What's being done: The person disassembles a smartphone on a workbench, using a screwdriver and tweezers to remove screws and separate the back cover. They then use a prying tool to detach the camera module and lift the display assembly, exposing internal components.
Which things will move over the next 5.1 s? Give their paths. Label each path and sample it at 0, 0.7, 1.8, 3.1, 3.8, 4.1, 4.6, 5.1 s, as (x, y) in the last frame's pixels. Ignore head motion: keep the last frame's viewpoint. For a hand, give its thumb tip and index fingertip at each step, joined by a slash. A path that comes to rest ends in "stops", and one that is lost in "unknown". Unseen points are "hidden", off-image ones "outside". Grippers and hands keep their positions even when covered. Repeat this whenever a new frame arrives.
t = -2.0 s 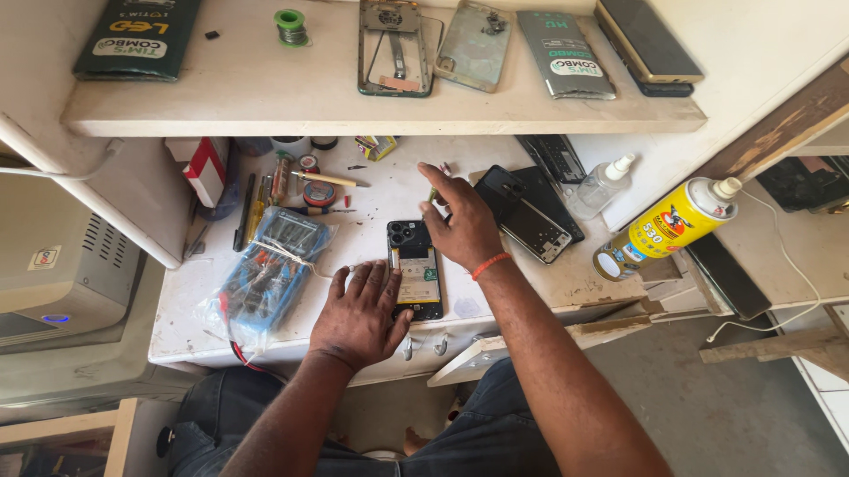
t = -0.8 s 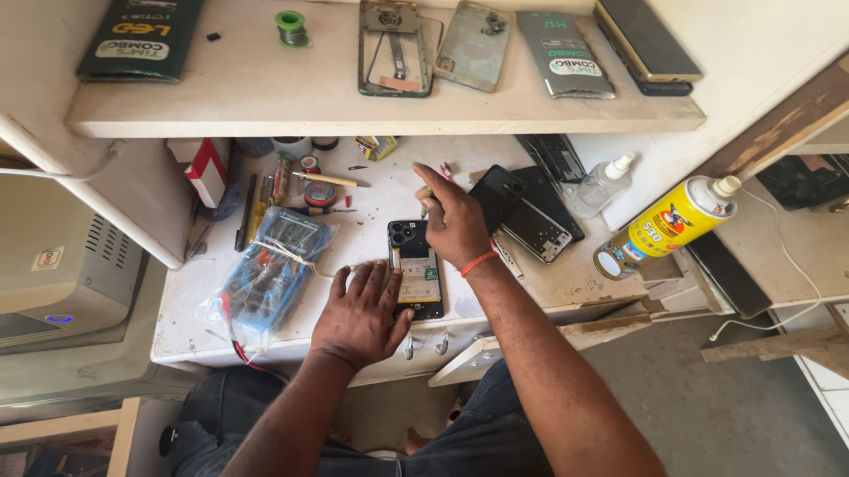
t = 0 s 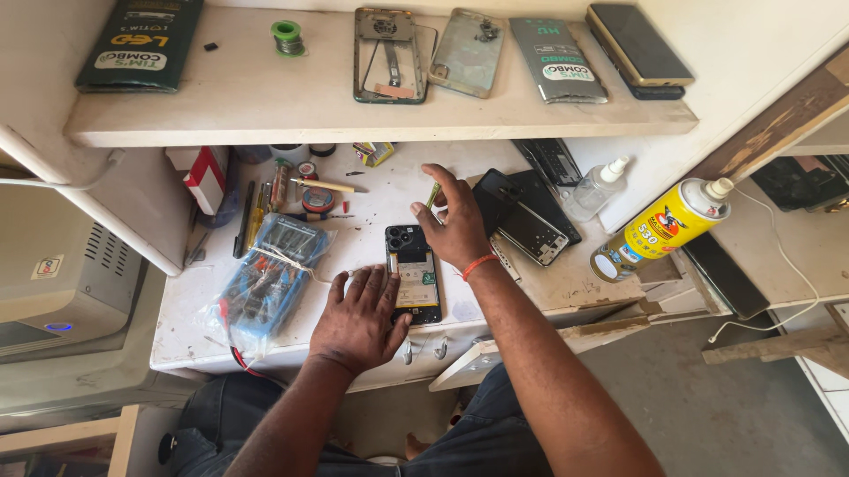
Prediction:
right hand: (420, 210)/(424, 168) (427, 204)/(417, 164) (426, 203)/(422, 163) (441, 198)/(434, 160) (442, 201)/(437, 165) (436, 202)/(435, 163) (439, 204)/(432, 157) (429, 208)/(421, 167)

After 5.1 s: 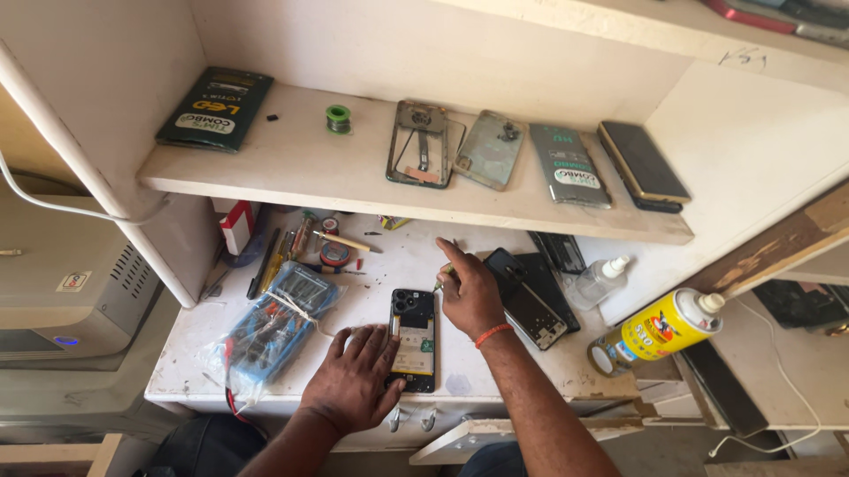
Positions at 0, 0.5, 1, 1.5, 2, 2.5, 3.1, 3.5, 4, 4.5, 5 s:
right hand: (441, 277)/(439, 238) (437, 260)/(437, 232) (455, 269)/(468, 277) (446, 276)/(454, 273) (453, 281)/(440, 270) (449, 284)/(430, 267) (445, 266)/(450, 237) (444, 278)/(456, 236) (441, 277)/(448, 236) (446, 271)/(455, 234) (452, 270)/(459, 233)

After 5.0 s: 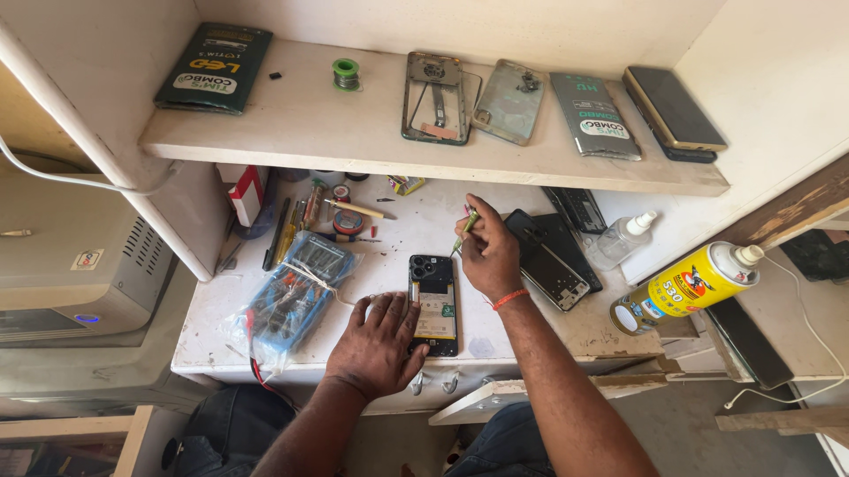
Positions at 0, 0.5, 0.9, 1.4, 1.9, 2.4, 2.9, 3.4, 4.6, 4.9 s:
green precision screwdriver: (466, 229) (436, 230) (432, 231) (436, 242) (444, 243) (488, 252) (478, 274) (462, 307) (455, 301) (459, 298)
right hand: (465, 235)/(471, 196) (434, 233)/(439, 201) (429, 234)/(433, 202) (433, 244)/(436, 212) (444, 244)/(448, 212) (488, 246)/(503, 222) (473, 274)/(487, 254) (461, 312)/(475, 319) (462, 318)/(463, 303) (465, 313)/(467, 302)

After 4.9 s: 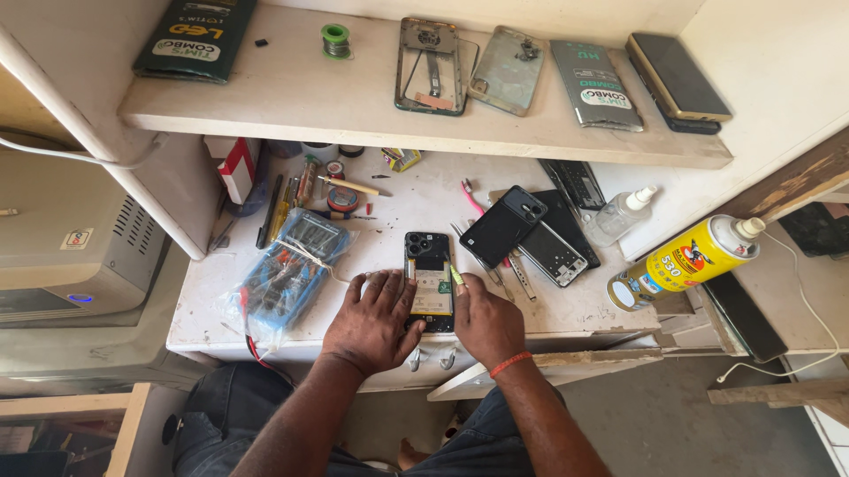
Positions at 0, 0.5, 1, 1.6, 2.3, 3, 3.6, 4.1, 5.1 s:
green precision screwdriver: (456, 276) (465, 271) (461, 263) (453, 233) hidden hidden hidden hidden hidden
right hand: (462, 290)/(464, 279) (441, 280)/(462, 266) (462, 270)/(468, 261) (445, 234)/(449, 234) (431, 221)/(443, 211) (416, 224)/(427, 222) (426, 220)/(433, 222) (433, 232)/(411, 223) (429, 220)/(434, 222)

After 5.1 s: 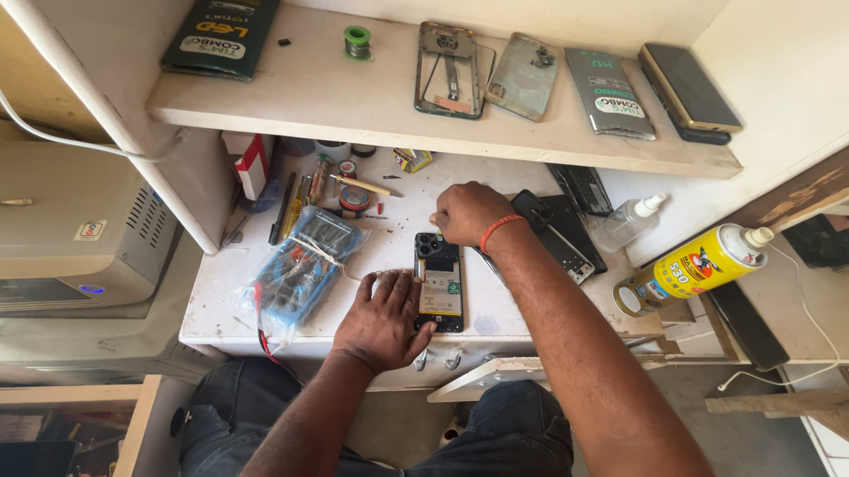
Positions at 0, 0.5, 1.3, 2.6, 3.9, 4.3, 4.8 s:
green precision screwdriver: hidden hidden hidden hidden (456, 240) (469, 248) (472, 258)
right hand: (436, 222)/(441, 225) (433, 228)/(438, 225) (436, 228)/(427, 217) (443, 230)/(442, 223) (459, 245)/(451, 234) (467, 261)/(470, 243) (441, 270)/(444, 262)

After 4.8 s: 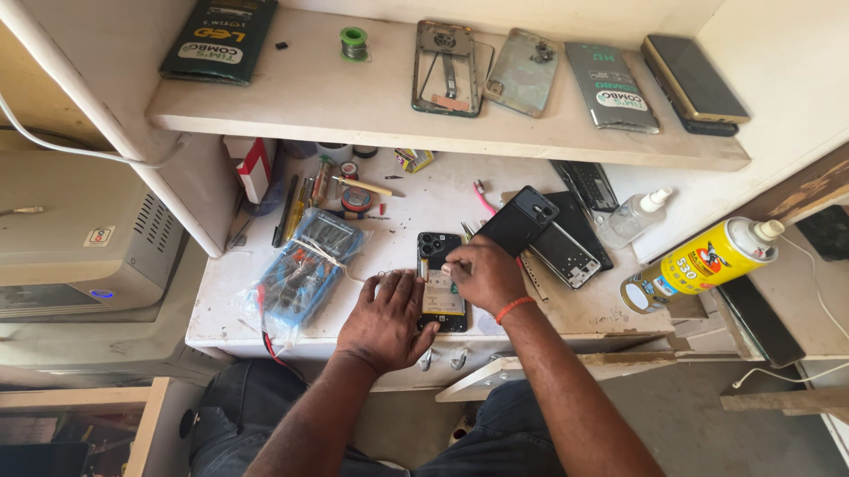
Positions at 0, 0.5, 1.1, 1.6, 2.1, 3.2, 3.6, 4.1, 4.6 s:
black camera module cover: (438, 246) (436, 245) (437, 242) (438, 238) (441, 221) (434, 216) stops
left hand: (434, 325)/(415, 277) (435, 325)/(415, 277) (435, 326)/(414, 277) (436, 326)/(415, 278) (437, 327)/(417, 277) (434, 328)/(415, 278) (426, 324)/(407, 276) (416, 325)/(396, 292) (385, 305)/(378, 286)
right hand: (446, 269)/(449, 261) (451, 261)/(455, 255) (456, 251)/(459, 244) (453, 244)/(461, 239) (457, 229)/(466, 228) (484, 293)/(486, 271) (479, 291)/(482, 271) (476, 294)/(480, 275) (476, 295)/(483, 285)

